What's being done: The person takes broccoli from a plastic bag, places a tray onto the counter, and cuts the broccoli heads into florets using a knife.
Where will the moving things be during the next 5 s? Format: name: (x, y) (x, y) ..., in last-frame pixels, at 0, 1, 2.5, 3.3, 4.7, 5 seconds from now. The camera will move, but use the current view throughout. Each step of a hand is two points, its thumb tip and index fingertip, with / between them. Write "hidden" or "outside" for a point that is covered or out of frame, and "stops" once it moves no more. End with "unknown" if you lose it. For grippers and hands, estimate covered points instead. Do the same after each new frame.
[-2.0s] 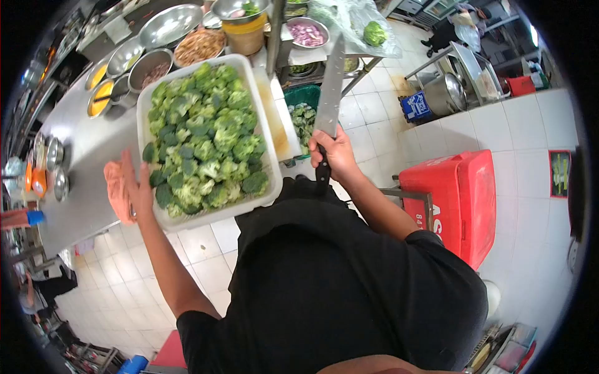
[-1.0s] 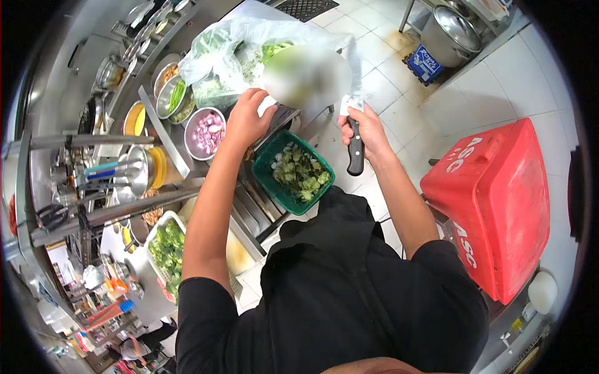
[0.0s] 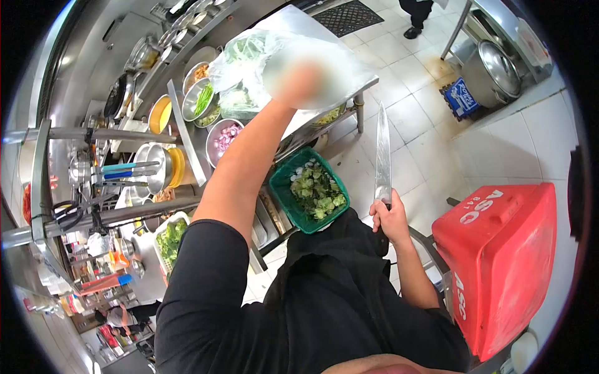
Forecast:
large kitchen knife with black handle: (383, 176) (253, 233) (186, 284) (186, 307) stops
head of broccoli: (265, 134) (173, 253) (175, 290) stops
left hand: (315, 87)/(318, 72) (149, 273)/(153, 264) (169, 307)/(171, 306) (175, 302)/(173, 305) (172, 307)/(177, 308) (170, 306)/(175, 304)
right hand: (376, 200)/(377, 197) (276, 255)/(280, 256) (200, 291)/(196, 284) (205, 309)/(187, 308) stops

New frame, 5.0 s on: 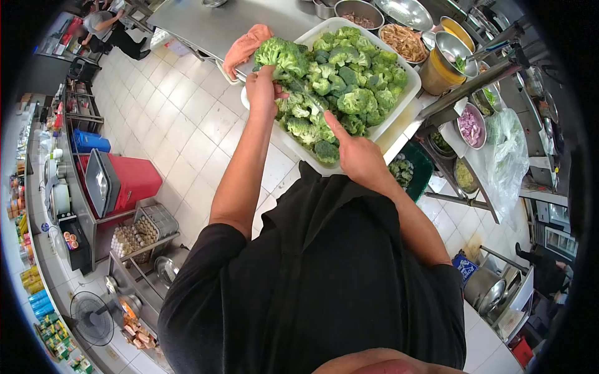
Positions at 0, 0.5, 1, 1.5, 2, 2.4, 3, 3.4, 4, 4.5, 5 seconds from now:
large kitchen knife with black handle: (317, 106) (372, 117) (339, 105) (335, 100) (355, 119) (369, 117) (355, 101) (354, 95) (384, 132) (380, 115) (375, 111)
head of broccoli: (281, 58) (287, 57) (294, 56) (297, 54) (302, 55) (314, 54) (314, 53) (321, 53) (329, 54) (346, 59) (345, 63)
left hand: (272, 64)/(270, 71) (284, 66)/(272, 70) (292, 72)/(278, 70) (294, 70)/(280, 66) (299, 71)/(284, 63) (305, 73)/(297, 59) (306, 68)/(300, 54) (306, 65)/(300, 50) (309, 70)/(315, 55) (327, 80)/(341, 69) (331, 81)/(337, 69)
right hand: (346, 146)/(331, 111) (385, 156)/(385, 124) (368, 153)/(352, 114) (362, 140)/(347, 103) (375, 155)/(369, 120) (391, 164)/(384, 127) (376, 143)/(361, 104) (370, 137)/(355, 96) (396, 177)/(397, 141) (398, 165)/(392, 125) (391, 162)/(384, 119)

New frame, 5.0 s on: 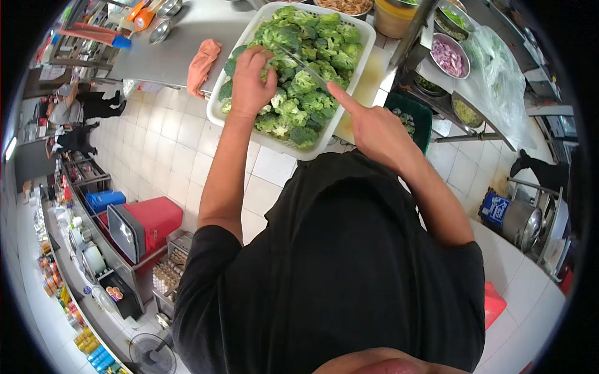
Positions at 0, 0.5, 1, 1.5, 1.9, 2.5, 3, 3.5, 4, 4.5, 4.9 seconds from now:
large kitchen knife with black handle: (321, 80) (349, 93) (326, 93) (309, 73) (325, 86) (334, 84) (338, 94) (321, 101) (300, 96) (290, 95) (285, 87)
head of broccoli: (277, 47) (279, 51) (270, 42) (262, 41) (268, 51) (271, 58) (262, 62) (249, 51) (251, 58) (247, 58) (246, 55)
left hand: (272, 69)/(272, 56) (271, 64)/(271, 49) (262, 56)/(256, 44) (265, 54)/(257, 45) (266, 55)/(259, 44) (261, 56)/(251, 48) (243, 53)/(237, 64) (227, 54)/(238, 60) (228, 70)/(243, 68) (223, 67)/(242, 68) (228, 66)/(242, 69)
right hand: (359, 125)/(334, 85) (374, 123)/(359, 84) (364, 136)/(342, 98) (348, 116)/(322, 79) (351, 113)/(335, 78) (363, 117)/(346, 79) (371, 136)/(356, 97) (362, 149)/(340, 105) (342, 135)/(314, 101) (334, 133)/(303, 99) (334, 123)/(299, 92)

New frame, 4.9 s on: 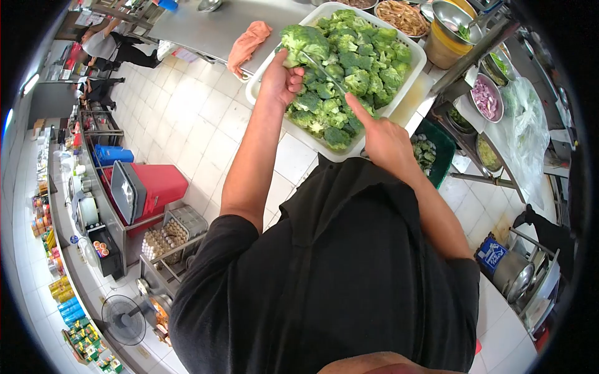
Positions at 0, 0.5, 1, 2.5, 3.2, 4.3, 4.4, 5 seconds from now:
large kitchen knife with black handle: (338, 86) (387, 94) (358, 94) (369, 89) (361, 84) (375, 107) (373, 111) (363, 109)
head of broccoli: (303, 45) (307, 46) (306, 43) (314, 41) (320, 44) (315, 41) stops
left hand: (283, 50)/(296, 57) (288, 49)/(291, 55) (287, 43)/(294, 49) (311, 51)/(295, 49) (316, 57)/(302, 49) (306, 54)/(294, 49) (305, 53)/(295, 49) (309, 59)/(303, 48)
right hand: (374, 133)/(350, 95) (403, 136)/(399, 100) (384, 136)/(372, 98) (396, 139)/(381, 98) (391, 130)/(368, 89) (391, 148)/(385, 107) (390, 153)/(385, 113) (385, 152)/(379, 110)

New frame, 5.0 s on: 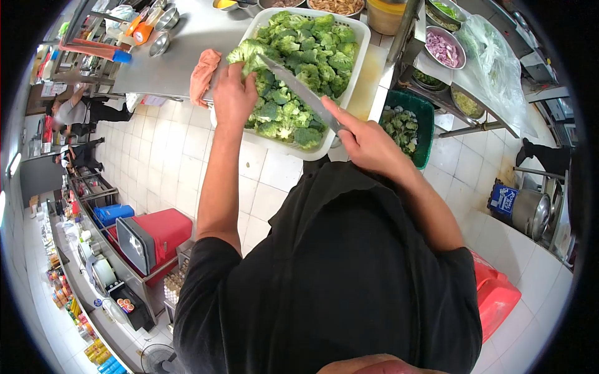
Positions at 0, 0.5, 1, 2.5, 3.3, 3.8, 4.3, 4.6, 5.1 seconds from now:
large kitchen knife with black handle: (314, 101) (297, 93) (294, 92) (284, 83) (285, 96) (291, 106) (332, 95) (321, 89) (322, 100)
head of broccoli: (249, 56) (245, 67) (253, 66) (251, 62) (246, 72) (244, 72) (243, 74) (243, 79) (244, 80)
left hand: (253, 72)/(244, 64) (231, 72)/(227, 74) (241, 71)/(237, 74) (247, 79)/(242, 71) (239, 81)/(232, 77) (238, 86)/(230, 81) (242, 92)/(228, 80) (237, 93)/(224, 83) (241, 96)/(225, 84)
right hand: (349, 135)/(329, 97) (339, 132)/(316, 97) (338, 128)/(308, 96) (324, 114)/(294, 85) (331, 132)/(301, 101) (315, 128)/(299, 98) (352, 130)/(343, 97) (348, 125)/(333, 94) (341, 126)/(327, 90)

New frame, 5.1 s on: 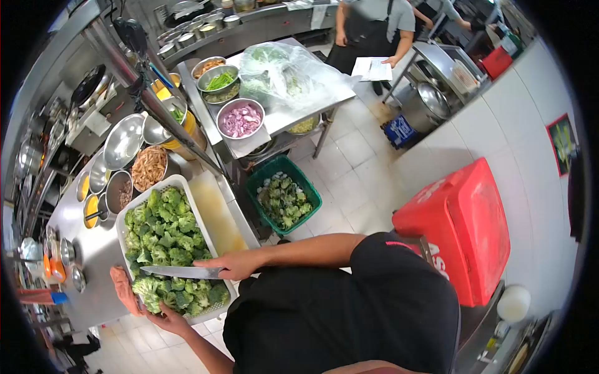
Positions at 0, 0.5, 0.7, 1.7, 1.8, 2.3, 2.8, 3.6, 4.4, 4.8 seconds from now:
large kitchen knife with black handle: (197, 273) (194, 269) (191, 270) (193, 272) (193, 273) (184, 276) (168, 295) (167, 292) (176, 289) (176, 285)
head of broccoli: (150, 292) (148, 291) (147, 290) (143, 293) (141, 293) (136, 297) (135, 294) (135, 292) (140, 289) (140, 287)
left hand: (158, 304)/(142, 303) (158, 303)/(145, 302) (157, 302)/(145, 301) (152, 304)/(142, 305) (150, 305)/(140, 307) (140, 313)/(136, 307) (138, 310)/(137, 304) (137, 307)/(135, 301) (146, 300)/(134, 294) (146, 300)/(135, 295)
right hand: (222, 276)/(193, 263) (218, 279)/(198, 259) (218, 281)/(198, 263) (219, 282)/(196, 264) (219, 282)/(197, 265) (215, 283)/(192, 267) (209, 292)/(180, 296) (205, 292)/(178, 291) (218, 289)/(188, 290) (209, 291)/(183, 280)

